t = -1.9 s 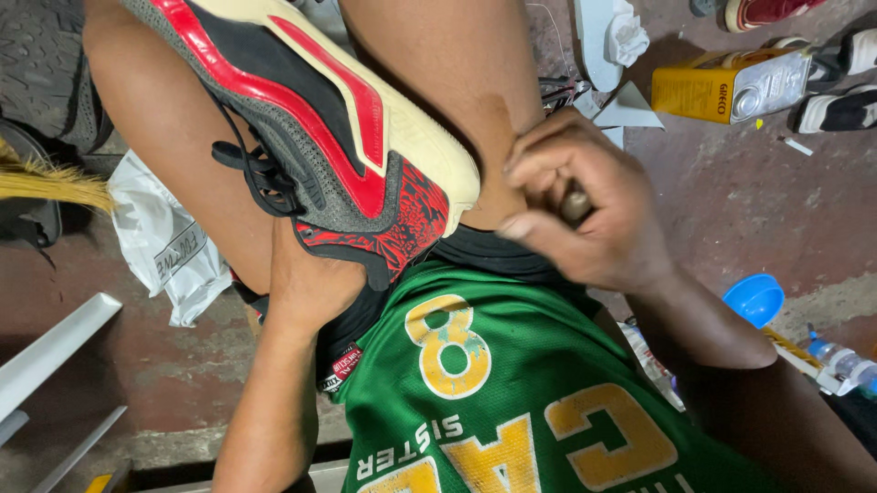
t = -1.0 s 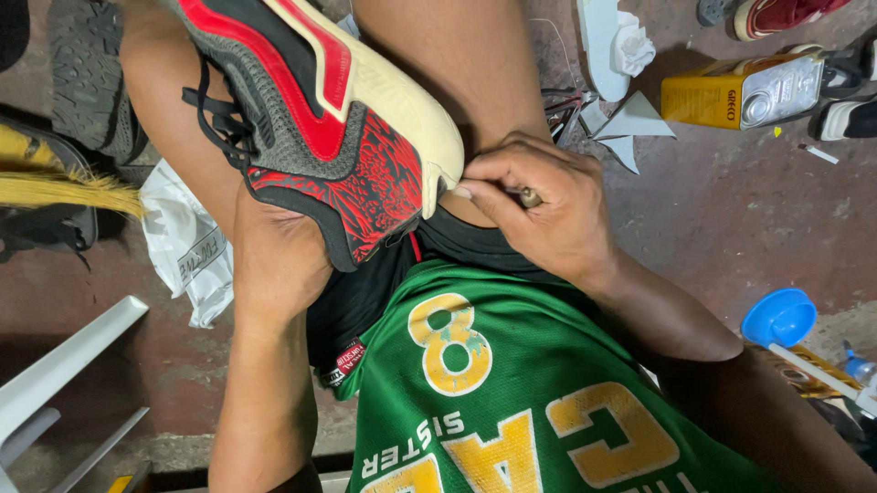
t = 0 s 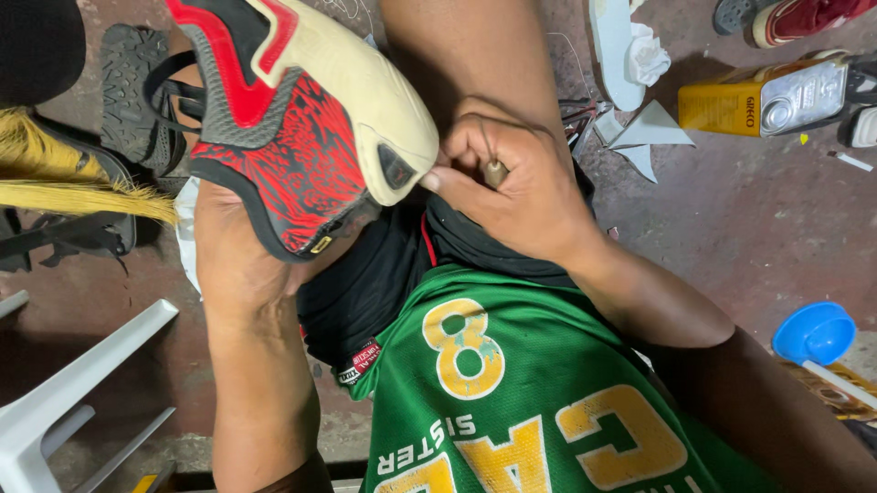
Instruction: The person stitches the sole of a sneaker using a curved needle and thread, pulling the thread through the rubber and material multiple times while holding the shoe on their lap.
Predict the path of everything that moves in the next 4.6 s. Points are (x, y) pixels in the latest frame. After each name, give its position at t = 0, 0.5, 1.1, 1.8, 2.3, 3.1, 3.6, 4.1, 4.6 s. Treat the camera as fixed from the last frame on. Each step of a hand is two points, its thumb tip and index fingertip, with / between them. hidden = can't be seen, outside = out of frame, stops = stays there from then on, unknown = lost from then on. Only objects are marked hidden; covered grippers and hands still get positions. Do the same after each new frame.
gray, red and cream sneaker: (281, 85) (300, 102) (311, 96) (335, 98) (344, 96) (333, 104) stops
wooden-handled stitching awl: (495, 171) (585, 174) (585, 193) (478, 147) (466, 116) (541, 179) (490, 201) (479, 193) (449, 184)
white thread: (438, 167) (459, 176) (487, 187) hidden hidden (488, 98) stops
left hand: (324, 172)/(293, 99) (354, 195)/(332, 138) (355, 188)/(346, 137) (373, 181)/(387, 182) (363, 197)/(361, 207) (384, 217)/(389, 188) (394, 220)/(388, 191) stops
right hand: (430, 175)/(447, 167) (524, 178)/(514, 141) (533, 195)/(525, 206) (411, 137)/(432, 148) (401, 103)/(436, 125) (521, 183)/(505, 133) (493, 211)/(459, 177) (494, 207)/(454, 170) (513, 221)/(465, 180)

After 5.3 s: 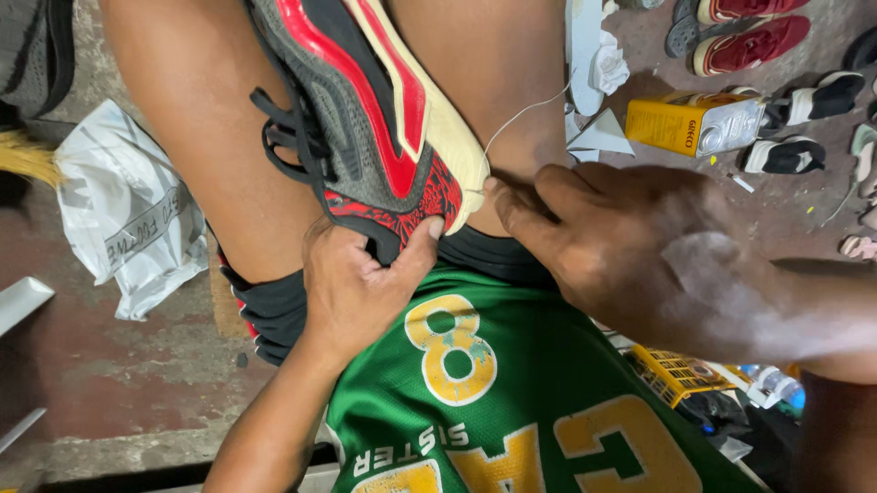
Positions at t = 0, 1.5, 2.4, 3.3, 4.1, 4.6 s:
gray, red and cream sneaker: (367, 104) (381, 89) (390, 78) (385, 101) (382, 91) (375, 89)
wooden-handled stitching awl: (477, 192) hidden (510, 187) hidden (500, 188) (503, 191)
white thread: (523, 111) (523, 114) (555, 120) (544, 119) (540, 112) (534, 118)
left hand: (437, 227)/(419, 210) (333, 230)/(339, 235) (374, 250)/(373, 246) (403, 214)/(410, 180) (405, 205)/(423, 186) (393, 207)/(412, 188)
right hand: (564, 231)/(506, 186) (509, 200)/(503, 181) (527, 209)/(544, 196) (513, 225)/(517, 200) (510, 212)/(571, 175) (507, 206)/(565, 171)

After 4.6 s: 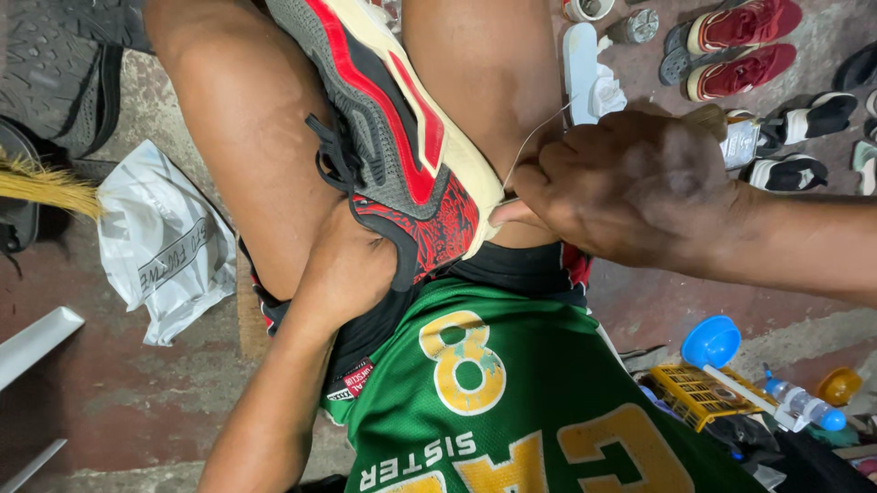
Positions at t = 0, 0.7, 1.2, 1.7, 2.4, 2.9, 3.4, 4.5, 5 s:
gray, red and cream sneaker: (386, 116) (384, 125) (390, 124) (385, 136) (407, 129) (402, 118) (407, 123) (394, 126) (375, 133)
wooden-handled stitching awl: (507, 200) hidden hidden hidden hidden hidden hidden hidden (563, 146)
white thread: (532, 134) (513, 145) (512, 142) (537, 122) (315, 257) (279, 242) (337, 242) (288, 254) (291, 252)
left hand: (406, 221)/(423, 203) (368, 249)/(350, 230) (457, 224)/(442, 207) (335, 225)/(343, 217) (264, 254)/(257, 301) (358, 267)/(366, 247) (289, 257)/(284, 282) (433, 246)/(431, 225) (392, 254)/(406, 238)
right hand: (512, 214)/(563, 179) (531, 223)/(568, 197) (535, 299)/(538, 297) (471, 282)/(474, 149) (479, 250)/(475, 156) (496, 247)/(480, 155) (495, 255)/(484, 162) (548, 212)/(557, 236) (497, 149)/(505, 173)

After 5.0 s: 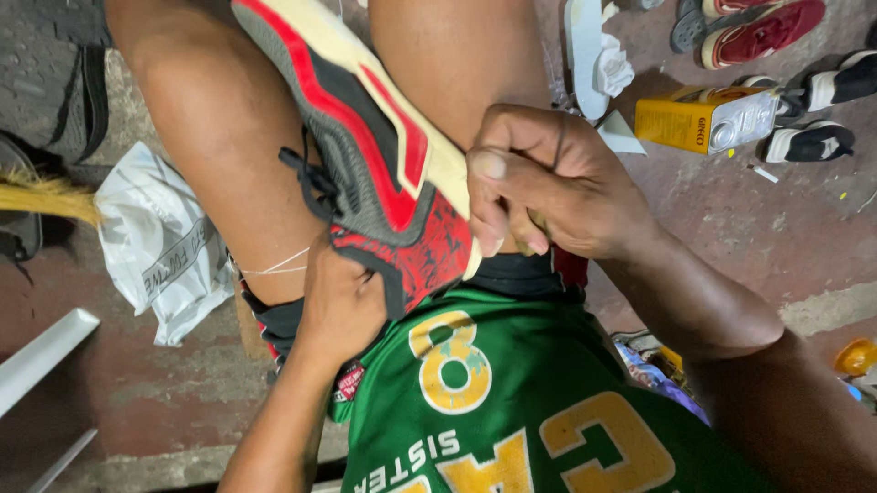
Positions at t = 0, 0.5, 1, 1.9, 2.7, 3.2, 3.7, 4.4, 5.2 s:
gray, red and cream sneaker: (367, 137) (360, 141) (361, 145) (362, 141) (365, 142) (365, 143) (367, 145) (390, 150) (380, 145)
wooden-handled stitching awl: (555, 157) (590, 147) (531, 181) (488, 219) (487, 221) (477, 213) (486, 215) (499, 217) (481, 218)
white thread: (278, 266) (276, 263) (276, 263) (276, 263) (276, 263) (276, 263) (276, 263) (363, 273) (260, 259)
left hand: (386, 259)/(401, 244) (397, 259)/(390, 237) (408, 259)/(396, 241) (415, 245)/(397, 228) (418, 248)/(399, 229) (431, 240)/(417, 243) (430, 235)/(420, 226) (351, 276)/(340, 279) (388, 243)/(404, 214)
right hand: (486, 161)/(495, 185) (577, 159)/(571, 142) (510, 202)/(497, 166) (529, 243)/(495, 206) (558, 265)/(515, 213) (548, 257)/(506, 210) (492, 247)/(486, 218) (533, 239)/(515, 215) (520, 241)/(499, 214)

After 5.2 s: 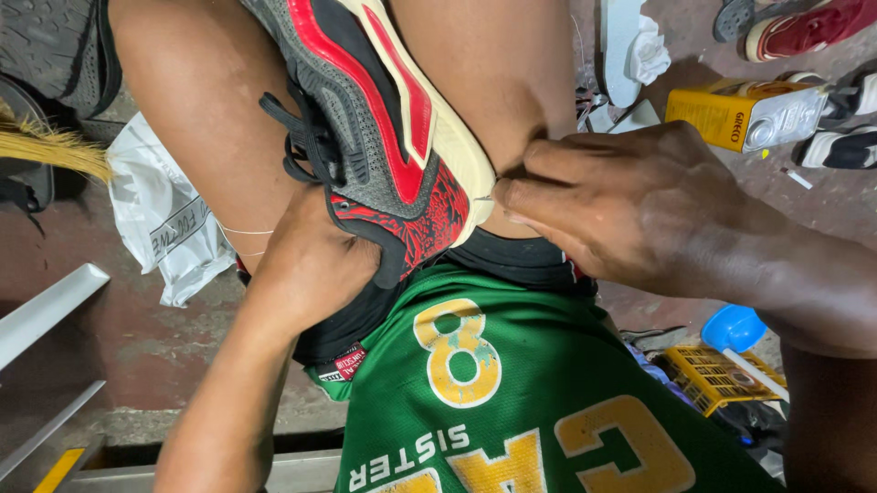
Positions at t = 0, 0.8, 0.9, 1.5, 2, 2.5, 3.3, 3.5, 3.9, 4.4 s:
gray, red and cream sneaker: (381, 112) (381, 117) (382, 114) (371, 113) (372, 115) (373, 110) (367, 114) (368, 112) (368, 109) (399, 106)
wooden-handled stitching awl: (488, 199) (519, 188) (523, 187) (546, 179) (531, 184) (518, 188) (483, 200) (484, 196) (469, 190) (509, 189)
white thread: (247, 233) (243, 215) (241, 216) (523, 201) (490, 235) (246, 222) (246, 222) (246, 222) (246, 222) (325, 253)
left hand: (386, 221)/(405, 191) (401, 202)/(402, 165) (399, 204)/(402, 169) (378, 210)/(390, 184) (381, 221)/(388, 192) (380, 196)/(390, 177) (381, 196)/(394, 179) (383, 202)/(399, 186) (396, 207)/(403, 198) (267, 243)/(277, 229)
right hand: (530, 226)/(509, 195) (513, 211)/(496, 186) (515, 207)/(501, 192) (518, 216)/(601, 174) (522, 261)/(564, 221) (537, 212)/(506, 161) (532, 237)/(499, 186) (538, 247)/(510, 190) (526, 234)/(499, 181) (583, 229)/(570, 215)

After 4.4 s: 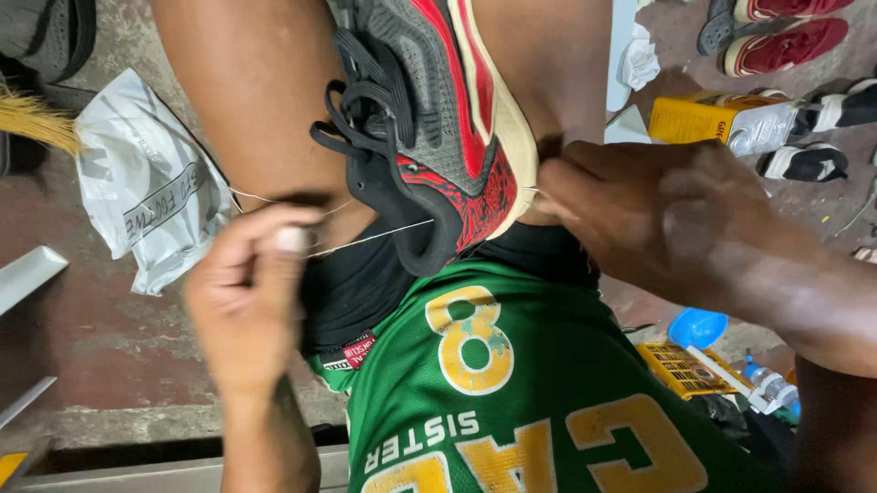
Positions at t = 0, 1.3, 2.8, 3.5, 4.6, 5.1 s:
gray, red and cream sneaker: (432, 99) (418, 101) (425, 93) (443, 103) (414, 111) (409, 110)
wooden-handled stitching awl: (536, 189) (520, 189) (538, 178) (610, 176) (570, 223) (575, 198)
white thread: (359, 241) (276, 229) (269, 213) (560, 213) (289, 248) (499, 198)
left hand: (297, 228)/(306, 214) (419, 197)/(441, 173) (439, 185)/(448, 157) (413, 194)/(416, 184) (393, 209)/(409, 184) (392, 213)/(406, 192)
right hand: (607, 232)/(595, 217) (553, 217)/(549, 192) (528, 206)/(604, 191) (566, 201)/(646, 182) (507, 208)/(519, 204) (509, 196)/(516, 191)

